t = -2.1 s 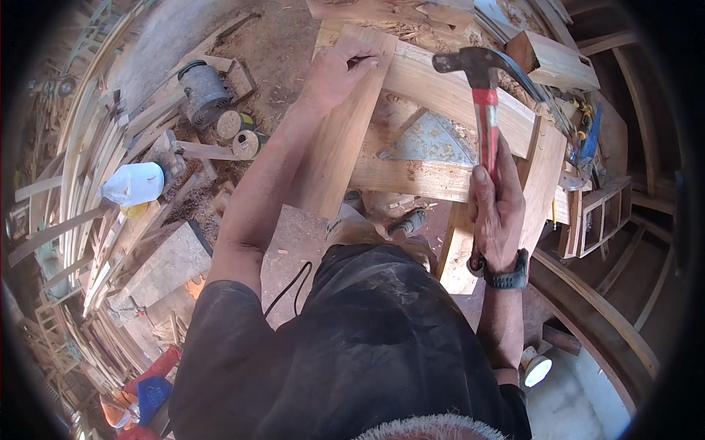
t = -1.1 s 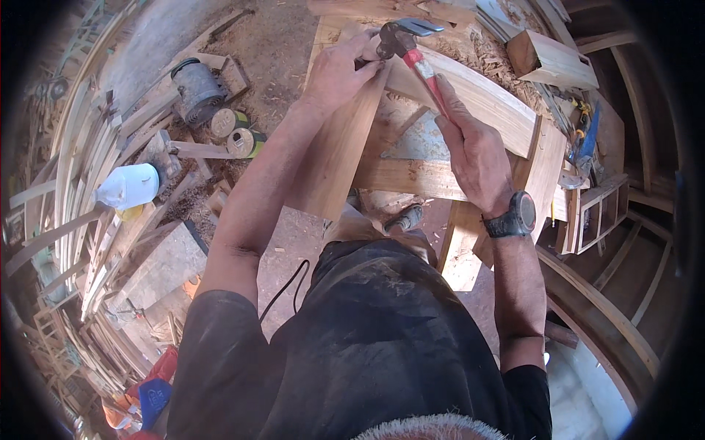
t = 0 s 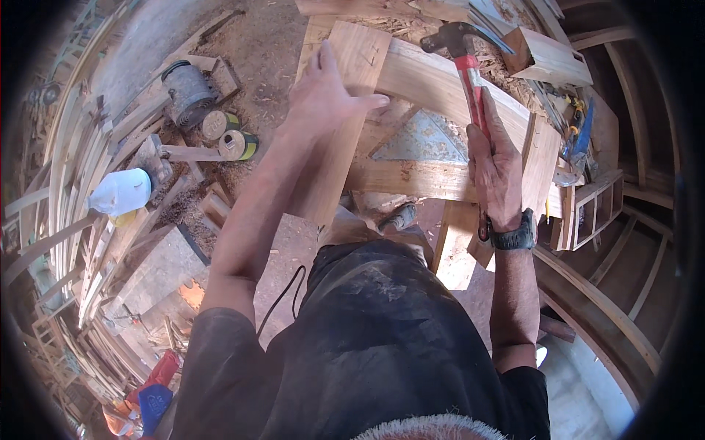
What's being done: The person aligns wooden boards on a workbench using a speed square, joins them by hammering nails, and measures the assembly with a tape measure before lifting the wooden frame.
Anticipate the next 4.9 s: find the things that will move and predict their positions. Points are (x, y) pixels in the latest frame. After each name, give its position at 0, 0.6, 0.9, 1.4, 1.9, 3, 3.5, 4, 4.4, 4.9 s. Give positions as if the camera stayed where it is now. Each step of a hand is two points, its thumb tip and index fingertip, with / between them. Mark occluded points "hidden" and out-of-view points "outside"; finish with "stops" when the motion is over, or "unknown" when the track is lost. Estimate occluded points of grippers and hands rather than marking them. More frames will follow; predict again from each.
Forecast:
claw hammer with red handle: (469, 75) (436, 50) (416, 61) (434, 47) (416, 59) (416, 55) (407, 68) (407, 72) (438, 68) (564, 118)
left hand: (378, 94)/(324, 41) (378, 95)/(321, 43) (377, 96)/(321, 42) (372, 94)/(319, 43) (375, 93)/(322, 41) (375, 93)/(322, 43) (375, 94)/(322, 42) (373, 93)/(322, 43) (367, 93)/(318, 41) (343, 119)/(297, 67)
right hand: (470, 126)/(484, 90) (443, 116)/(450, 66) (437, 116)/(440, 67) (447, 108)/(456, 54) (442, 115)/(436, 67) (435, 113)/(439, 65) (433, 118)/(436, 70) (435, 120)/(436, 73) (460, 122)/(469, 84) (559, 138)/(563, 115)

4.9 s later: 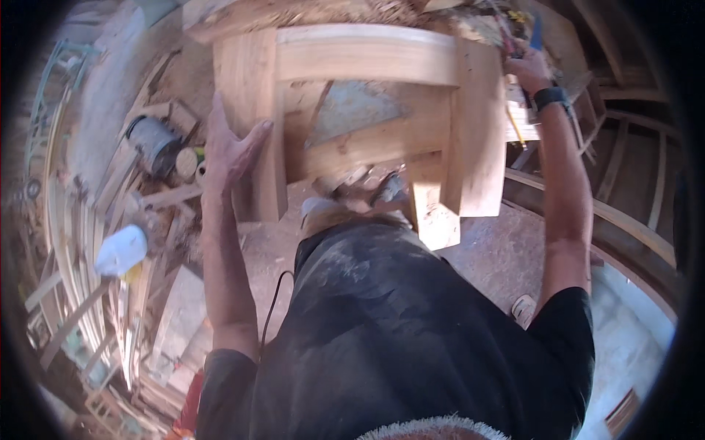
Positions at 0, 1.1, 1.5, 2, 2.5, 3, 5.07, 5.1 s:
claw hammer with red handle: (506, 35) (485, 33) stops
left hand: (266, 121)/(214, 92) (233, 154)/(244, 147) (245, 204)/(256, 204) (332, 243)/(335, 235) (330, 244)/(341, 232) (319, 241)/(330, 233) (318, 224)/(317, 222) (317, 225)/(317, 223)
right hand: (507, 57)/(504, 32) (516, 220)/(506, 219) (403, 249)/(402, 243) (351, 237)/(355, 232) (365, 237)/(364, 229) (351, 240)/(355, 225) (362, 235)/(366, 228) (363, 235)/(367, 228)

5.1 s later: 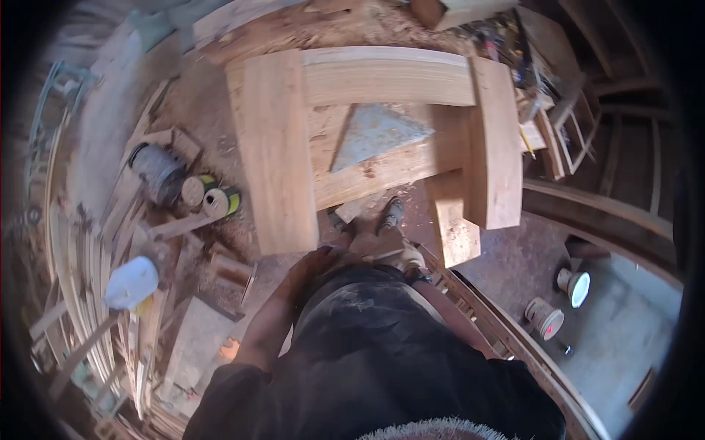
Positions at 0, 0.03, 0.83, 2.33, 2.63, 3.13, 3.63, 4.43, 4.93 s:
orange tape measure with yellow blade: hidden hidden hidden (401, 189) (408, 164) (521, 91) (518, 85) (514, 83) (509, 82)
left hand: (337, 249)/(335, 247) (336, 249)/(334, 247) (274, 235)/(277, 233) (380, 173)/(382, 158) (368, 152)/(369, 137) (236, 61)/(232, 58) (228, 68)/(225, 73) (215, 70)/(211, 86) (212, 74)/(208, 86)

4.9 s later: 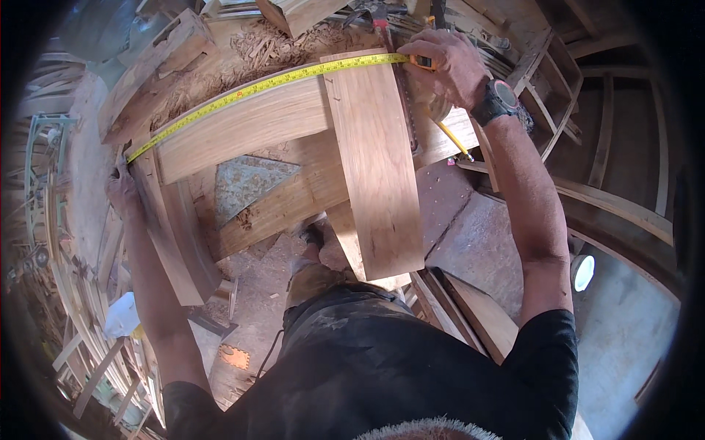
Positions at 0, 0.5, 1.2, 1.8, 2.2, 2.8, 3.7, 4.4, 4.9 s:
orange tape measure with yellow blade: (423, 62) (421, 61) (421, 59) (421, 60) (424, 60) (421, 56) (422, 62) (428, 70) (449, 192)
left hand: (122, 152)/(127, 158) (121, 153)/(124, 159) (120, 156)/(127, 164) (120, 157)/(130, 172) (119, 156)/(130, 167) (111, 164)/(127, 171) (121, 157)/(130, 173) (119, 165)/(126, 172) (137, 244)/(141, 246)
right hand: (412, 61)/(405, 46) (410, 63)/(402, 52) (410, 64)/(400, 52) (412, 61)/(401, 50) (413, 62)/(403, 50) (422, 62)/(406, 49) (413, 67)/(400, 55) (415, 75)/(405, 61) (439, 197)/(429, 182)

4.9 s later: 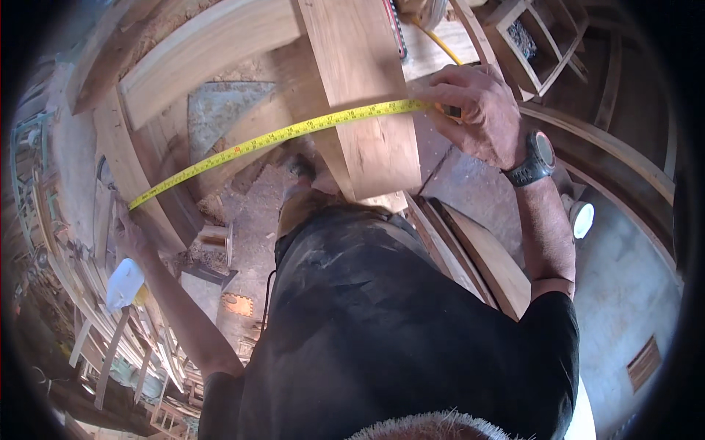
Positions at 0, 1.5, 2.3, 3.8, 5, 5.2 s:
orange tape measure with yellow blade: (447, 109) (445, 143) (452, 148) (450, 142) (444, 133) (445, 135)
left hand: (123, 203)/(128, 204) (140, 225)/(147, 226) (145, 225)/(152, 220) (163, 219)/(147, 220) (151, 229)/(140, 225) (147, 224)/(144, 222)
right hand: (436, 109)/(423, 92) (439, 151)/(428, 133) (448, 149)/(436, 131) (442, 145)/(434, 131) (438, 145)/(428, 126) (439, 144)/(428, 124)

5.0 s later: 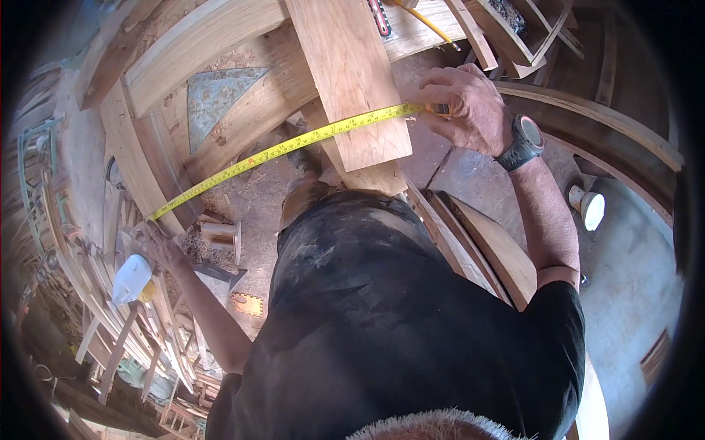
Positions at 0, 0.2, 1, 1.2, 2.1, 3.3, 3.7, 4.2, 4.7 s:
orange tape measure with yellow blade: (437, 108) (439, 109) (450, 110) (450, 112) (442, 68) outside outside (429, 51) (448, 99)
left hand: (154, 219)/(145, 217) (150, 214)/(148, 214) (144, 215)/(150, 215) (142, 215)/(148, 213) (124, 191)/(130, 192) (100, 118)/(109, 125) (96, 142)/(102, 139) (113, 186)/(113, 176) (132, 203)/(133, 198)
right hand: (429, 116)/(418, 97) (431, 115)/(417, 96) (433, 116)/(426, 92) (440, 115)/(426, 93) (429, 63)/(420, 47) outside outside (417, 56)/(406, 40) (430, 101)/(425, 85)

